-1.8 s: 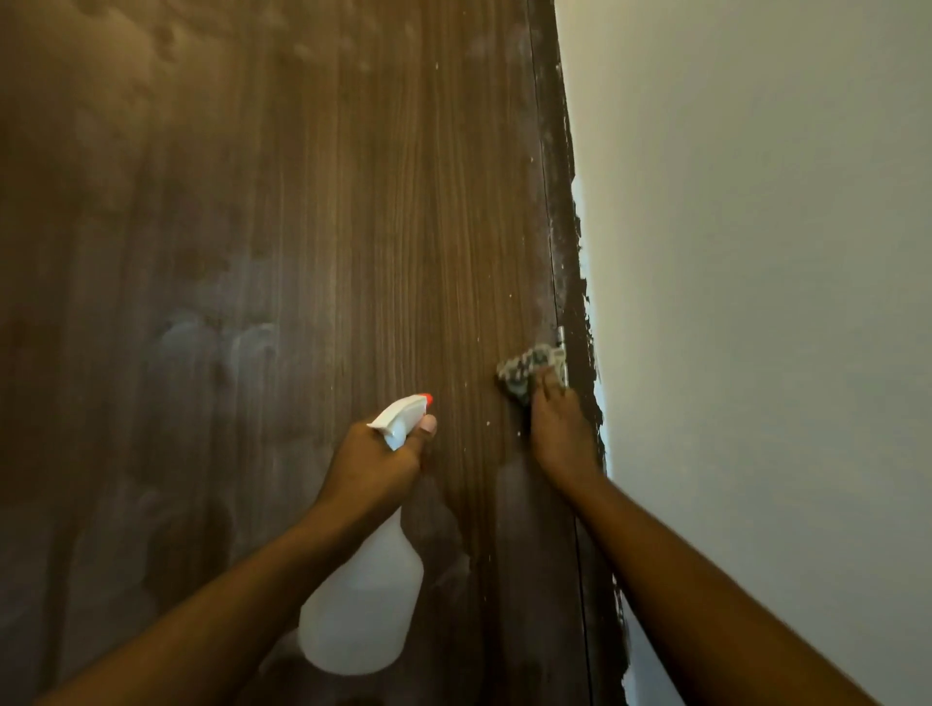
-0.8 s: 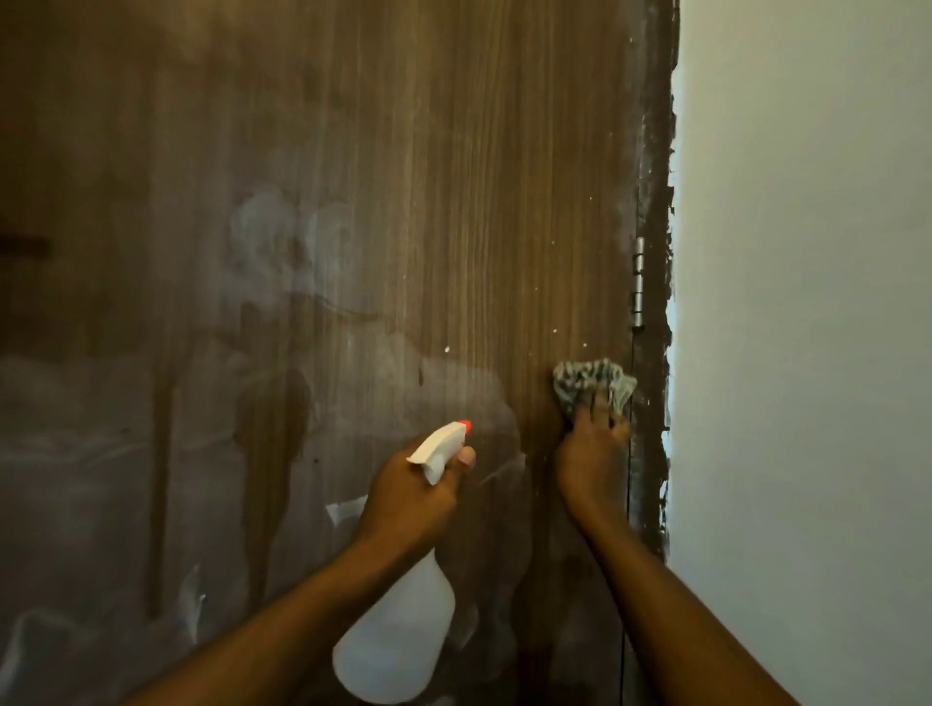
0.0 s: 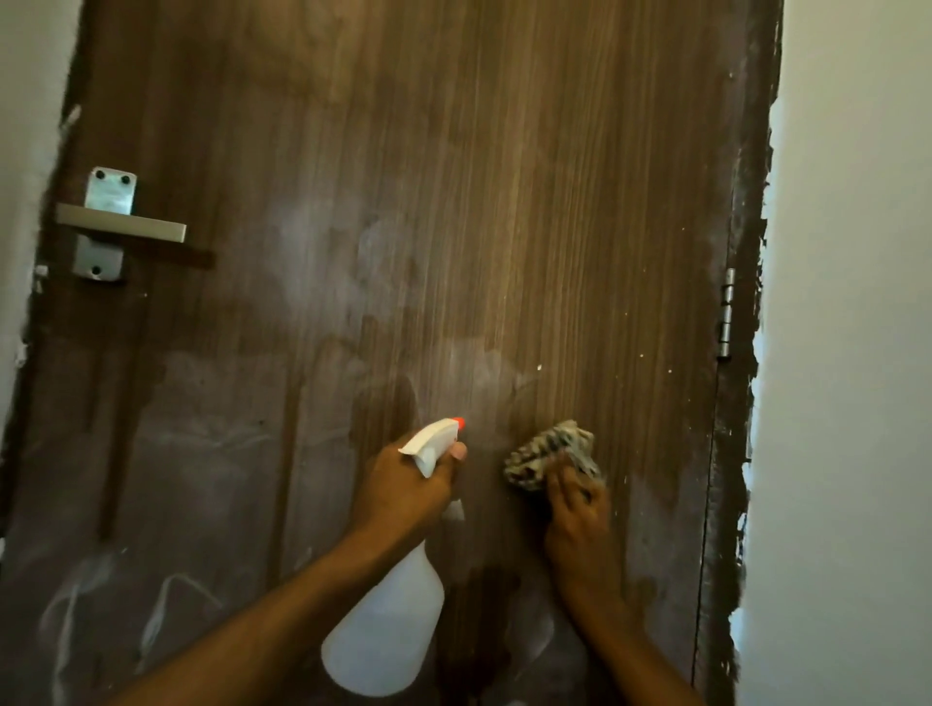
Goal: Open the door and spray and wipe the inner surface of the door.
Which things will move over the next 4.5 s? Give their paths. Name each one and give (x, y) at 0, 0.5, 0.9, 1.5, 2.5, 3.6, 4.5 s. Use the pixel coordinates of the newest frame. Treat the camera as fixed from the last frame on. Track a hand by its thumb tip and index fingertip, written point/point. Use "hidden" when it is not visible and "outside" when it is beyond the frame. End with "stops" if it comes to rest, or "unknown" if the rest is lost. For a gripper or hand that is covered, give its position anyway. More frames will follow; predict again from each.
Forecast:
white spray bottle with red nozzle: (393, 585) (321, 587) (254, 589) (137, 605) outside outside outside
striped cleaning cloth: (552, 454) (471, 443) (394, 402) (310, 450) (113, 429) (101, 604) (244, 501)
left hand: (459, 446)/(458, 443) (383, 446)/(374, 434) (312, 436)/(309, 431) (208, 442)/(205, 440) outside outside (72, 631)/(73, 603)
right hand: (565, 510)/(554, 469) (488, 496)/(479, 447) (401, 457)/(386, 412) (317, 500)/(299, 462) (121, 485)/(84, 439) (112, 657)/(72, 610) (253, 549)/(236, 503)

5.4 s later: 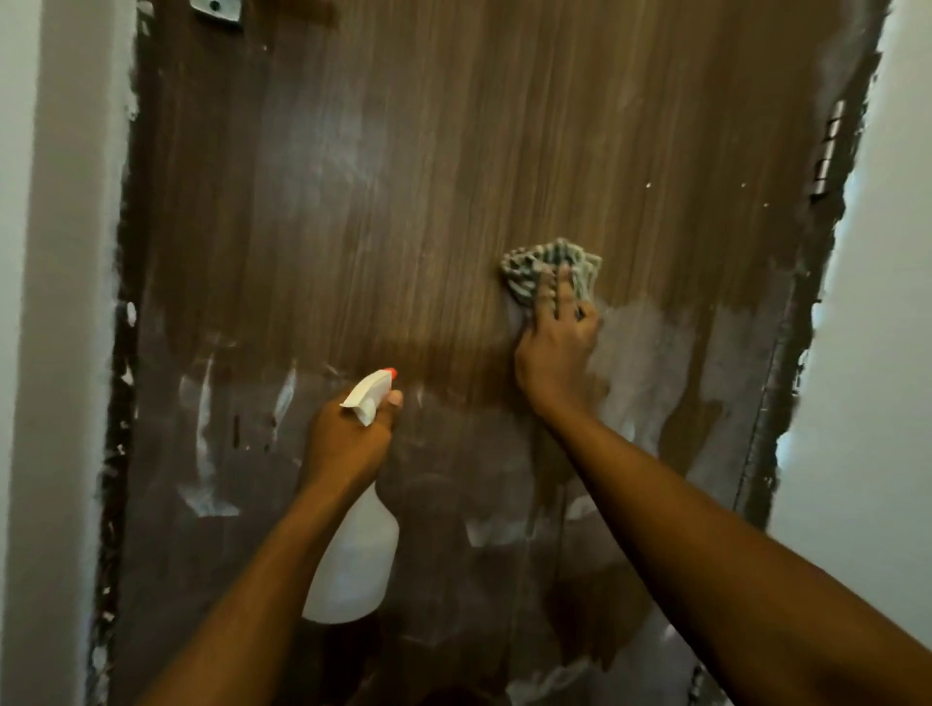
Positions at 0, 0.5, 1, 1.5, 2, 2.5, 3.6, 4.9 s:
white spray bottle with red nozzle: (360, 524) (422, 514) (485, 505) (566, 442) (626, 424) (685, 419) (653, 603) (460, 569)
striped cleaning cloth: (550, 272) (580, 280) (609, 288) (646, 315) (690, 330) (732, 327) (723, 479) (524, 395)

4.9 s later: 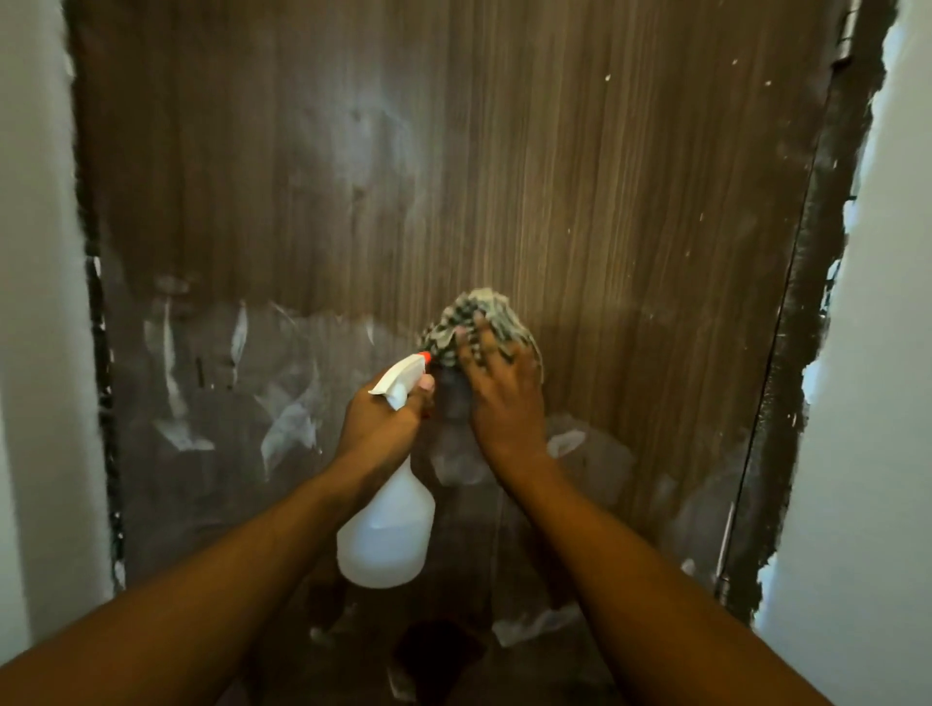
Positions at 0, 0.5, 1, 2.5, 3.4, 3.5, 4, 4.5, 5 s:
white spray bottle with red nozzle: (392, 495) (279, 488) (161, 475) outside outside outside (11, 554) outside (59, 582)
striped cleaning cloth: (479, 329) (399, 361) (364, 334) (167, 285) (184, 399) (186, 298) (182, 407) (187, 522) (238, 524)
left hand: (427, 378)/(414, 362) (320, 360)/(312, 351) (197, 350)/(197, 338) (20, 385)/(23, 376) (29, 389)/(39, 385) (43, 397)/(54, 397) (53, 418)/(55, 409) (55, 439)/(66, 432) (130, 452)/(144, 441)
right hand: (472, 379)/(468, 342) (409, 409)/(391, 372) (367, 377)/(359, 336) (142, 338)/(134, 275) (218, 433)/(163, 399) (186, 345)/(159, 298) (229, 436)/(164, 407) (224, 581)/(177, 545) (267, 577)/(221, 537)

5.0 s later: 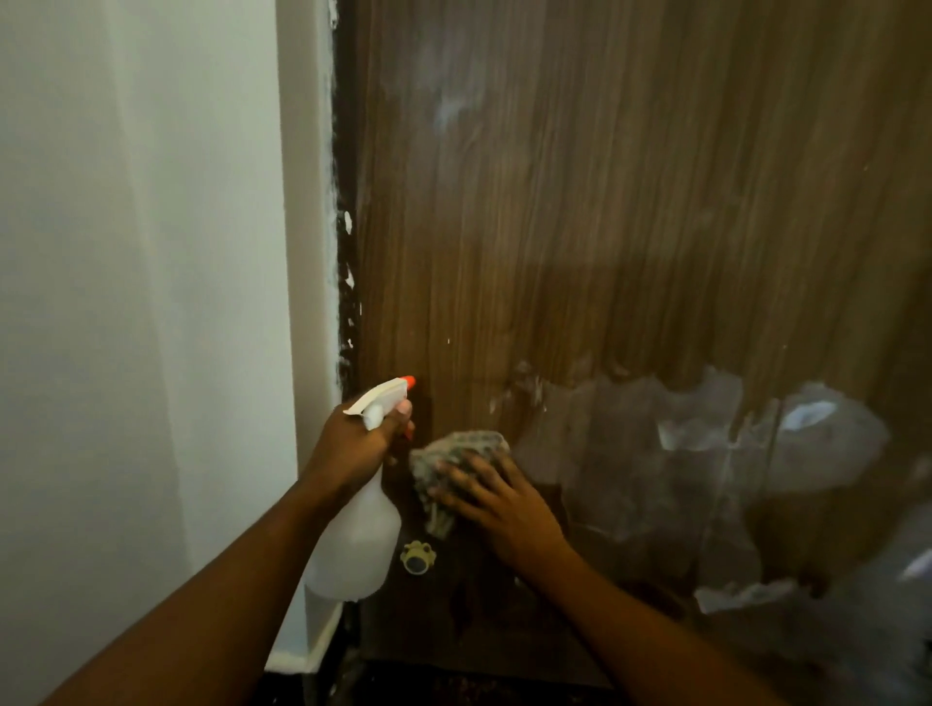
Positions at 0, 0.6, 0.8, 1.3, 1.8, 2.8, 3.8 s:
white spray bottle with red nozzle: (361, 512) (406, 531) (426, 533) (511, 523) (592, 543) (691, 561) (856, 600)
striped cleaning cloth: (454, 472) (572, 461) (656, 373) (705, 397) (771, 416) (873, 428) outside
left hand: (406, 400)/(400, 391) (471, 429)/(470, 433) (488, 431)/(487, 425) (568, 424)/(569, 428) (649, 443)/(659, 444) (743, 463)/(747, 462) (905, 503)/(902, 501)
right hand: (485, 523)/(443, 483) (589, 512)/(550, 461) (633, 425)/(632, 367) (674, 436)/(691, 385) (730, 454)/(746, 409) (834, 449)/(865, 414) outside

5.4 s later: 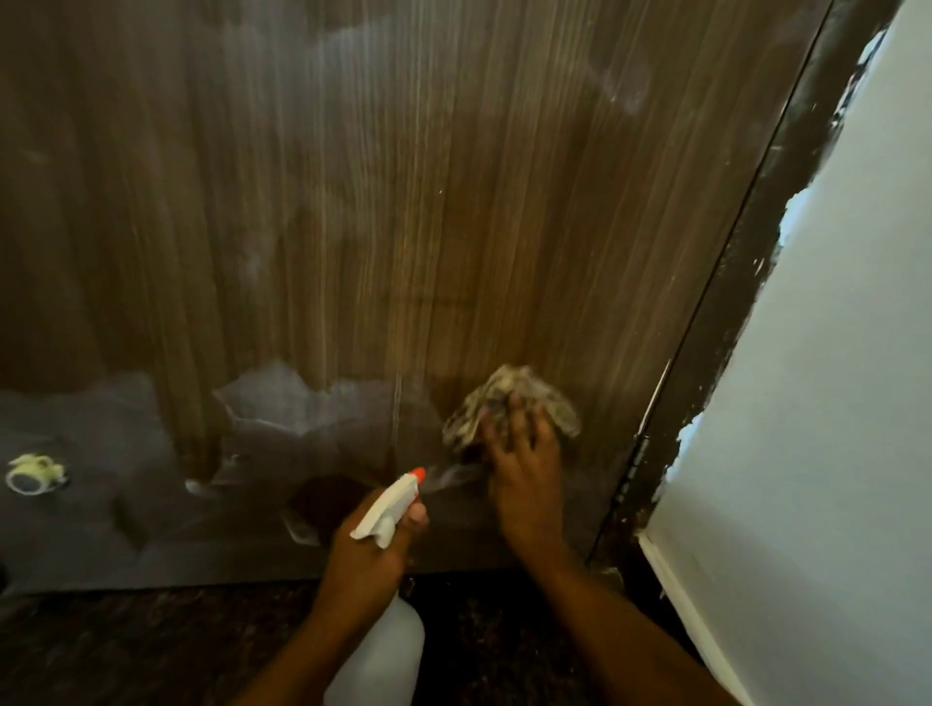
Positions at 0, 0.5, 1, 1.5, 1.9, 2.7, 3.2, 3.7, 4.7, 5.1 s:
white spray bottle with red nozzle: (383, 619) (308, 556) (243, 572) (183, 599) (107, 592) outside outside outside outside outside
striped cleaning cloth: (510, 409) (457, 409) (397, 416) (345, 398) (328, 373) (211, 463) (113, 443) outside outside (39, 524)
left hand: (420, 509)/(423, 488) (337, 440)/(341, 430) (270, 449)/(271, 431) (221, 463)/(223, 438) (137, 456)/(138, 434) outside outside outside outside outside
right hand: (508, 455)/(500, 402) (437, 468)/(426, 412) (386, 476)/(363, 420) (336, 460)/(307, 405) (301, 427)/(293, 372) (254, 512)/(206, 478) (143, 501)/(125, 474) outside outside (66, 569)/(44, 518)

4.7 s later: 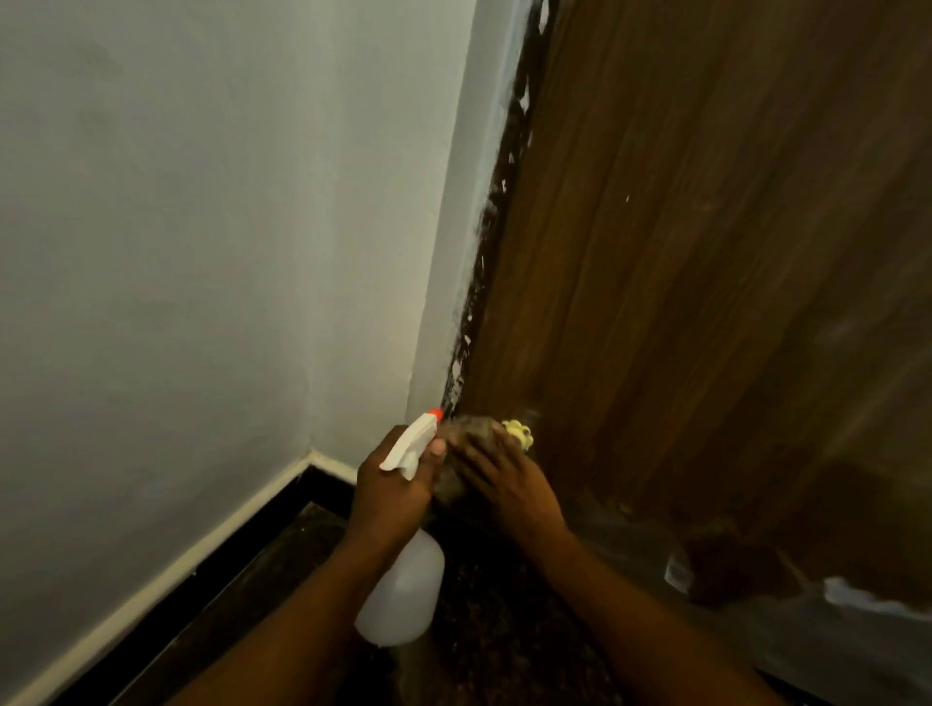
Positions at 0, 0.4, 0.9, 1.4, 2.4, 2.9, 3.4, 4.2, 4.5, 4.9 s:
white spray bottle with red nozzle: (405, 553) (433, 562) (468, 566) (481, 575) (591, 629) (629, 647) (669, 665) outside outside outside
striped cleaning cloth: (470, 448) (495, 479) (538, 467) (579, 484) (680, 508) (762, 542) (857, 580) outside outside outside
left hand: (444, 440)/(437, 424) (467, 459)/(459, 440) (506, 459)/(488, 435) (516, 472)/(499, 444) (620, 525)/(630, 504) unknown
right hand: (477, 495)/(451, 445) (508, 525)/(498, 476) (586, 463)/(573, 413) (599, 525)/(577, 497) (652, 540)/(711, 515) unknown

